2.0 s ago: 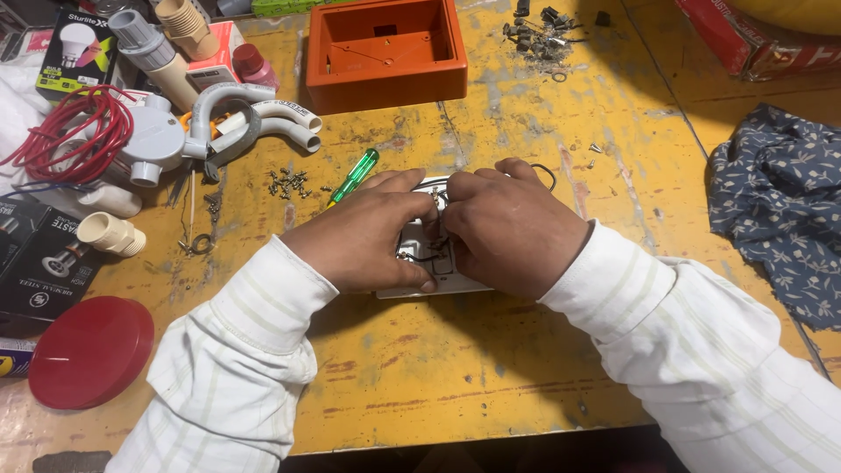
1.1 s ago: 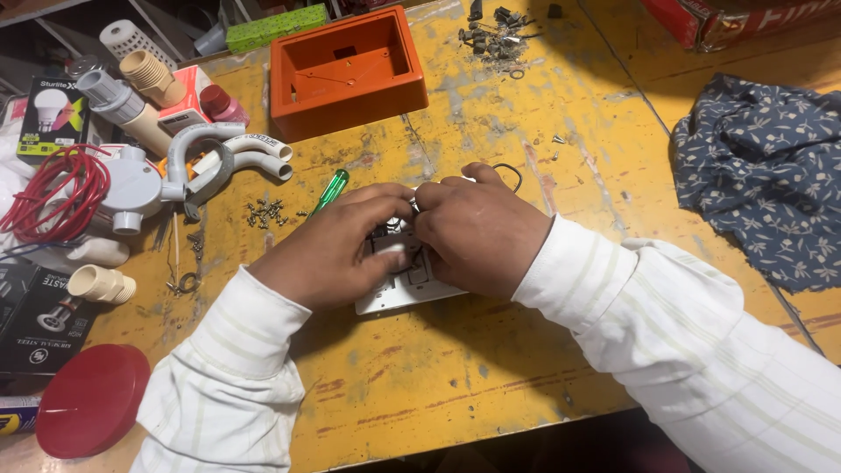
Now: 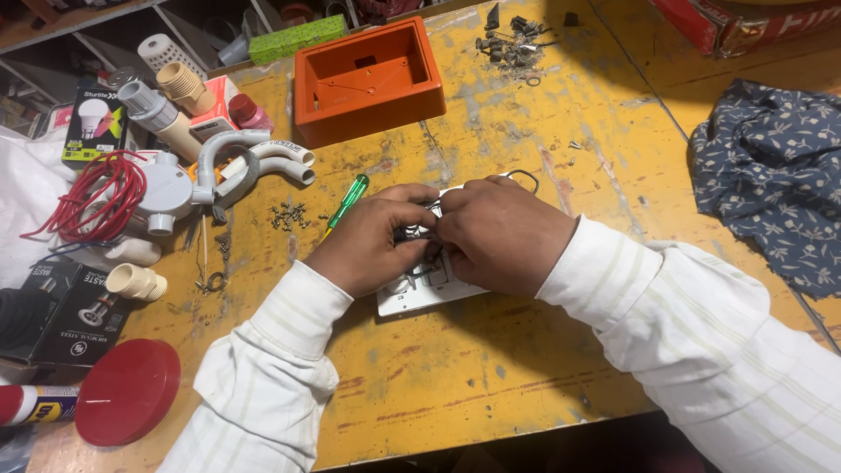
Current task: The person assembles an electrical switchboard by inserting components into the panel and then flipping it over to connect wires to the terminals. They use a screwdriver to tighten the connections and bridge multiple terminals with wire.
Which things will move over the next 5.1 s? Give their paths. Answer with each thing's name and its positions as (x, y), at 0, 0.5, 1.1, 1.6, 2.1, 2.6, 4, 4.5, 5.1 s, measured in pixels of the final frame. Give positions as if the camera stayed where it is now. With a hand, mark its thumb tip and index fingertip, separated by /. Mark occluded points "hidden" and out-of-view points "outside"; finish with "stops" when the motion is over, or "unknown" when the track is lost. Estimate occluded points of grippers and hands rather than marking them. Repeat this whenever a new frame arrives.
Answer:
left hand: (425, 246)/(436, 231) (427, 242)/(433, 225) (381, 191)/(378, 173) (359, 195)/(359, 178) (371, 213)/(366, 195) (428, 327)/(416, 251) (413, 339)/(426, 256) (414, 337)/(429, 253) (415, 336)/(426, 249)
right hand: (459, 260)/(452, 244) (457, 259)/(456, 245) (499, 154)/(498, 149) (505, 134)/(506, 132) (505, 138)/(504, 139) (480, 175)/(477, 161) (498, 139)/(497, 136) (463, 267)/(448, 259) (462, 266)/(461, 255)

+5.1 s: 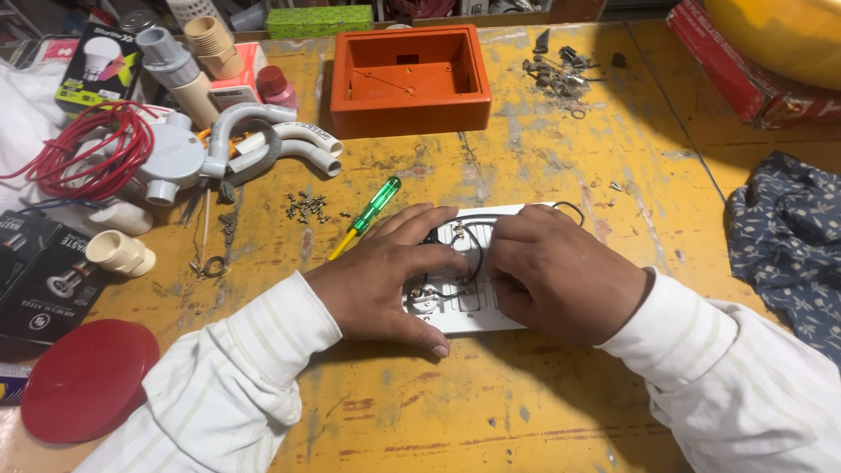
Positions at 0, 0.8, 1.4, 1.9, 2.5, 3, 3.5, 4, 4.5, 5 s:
white switchboard panel with black wires: (484, 268) (484, 269) (483, 270) (486, 271) (486, 272) (480, 278) (479, 264) (500, 272) (483, 273) (479, 271)
left hand: (440, 362)/(460, 270) (442, 362)/(466, 268) (441, 363)/(464, 271) (442, 363)/(465, 272) (444, 365)/(466, 271) (438, 368)/(464, 276) (444, 347)/(465, 267) (454, 356)/(481, 268) (438, 360)/(466, 271) (439, 361)/(465, 271)
right hand: (503, 294)/(506, 284) (501, 294)/(506, 286) (501, 294)/(505, 288) (502, 297)/(505, 287) (504, 299)/(503, 287) (505, 310)/(493, 291) (510, 281)/(498, 273) (524, 291)/(525, 280) (499, 292)/(505, 283) (500, 288)/(499, 277)

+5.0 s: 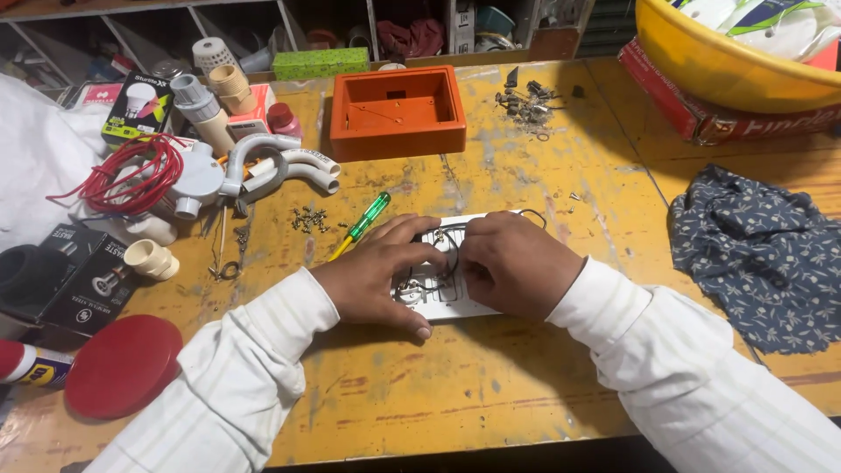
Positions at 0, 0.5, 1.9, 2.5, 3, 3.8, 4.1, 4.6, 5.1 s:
left hand: (423, 342)/(444, 268) (424, 337)/(442, 265) (433, 345)/(446, 269) (431, 346)/(445, 272) (432, 346)/(447, 270) (435, 340)/(452, 267) (433, 259)/(439, 237) (450, 270)/(469, 259) (449, 272)/(464, 266)
right hand: (471, 278)/(469, 270) (470, 279)/(471, 271) (479, 277)/(477, 268) (480, 279)/(480, 272) (480, 283)/(483, 274) (484, 280)/(484, 277) (483, 276)/(491, 276) (486, 275)/(491, 273) (488, 271)/(491, 274)

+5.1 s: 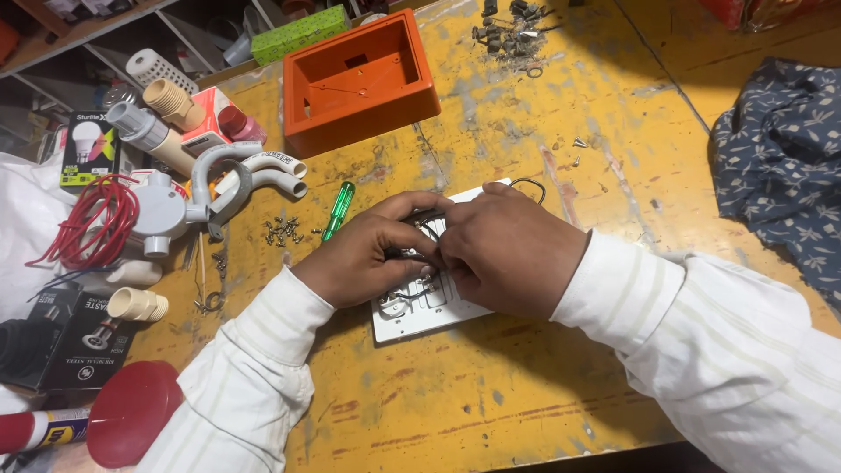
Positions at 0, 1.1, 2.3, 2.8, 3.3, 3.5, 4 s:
left hand: (422, 277)/(439, 266) (421, 283)/(436, 274) (415, 271)/(428, 247) (420, 272)/(421, 252) (421, 277)/(431, 256) stops
right hand: (463, 271)/(468, 274) (458, 277)/(471, 272) (455, 287)/(445, 270) (457, 288)/(443, 273) (461, 288)/(451, 273) (459, 290)/(451, 275) (458, 285)/(461, 279)

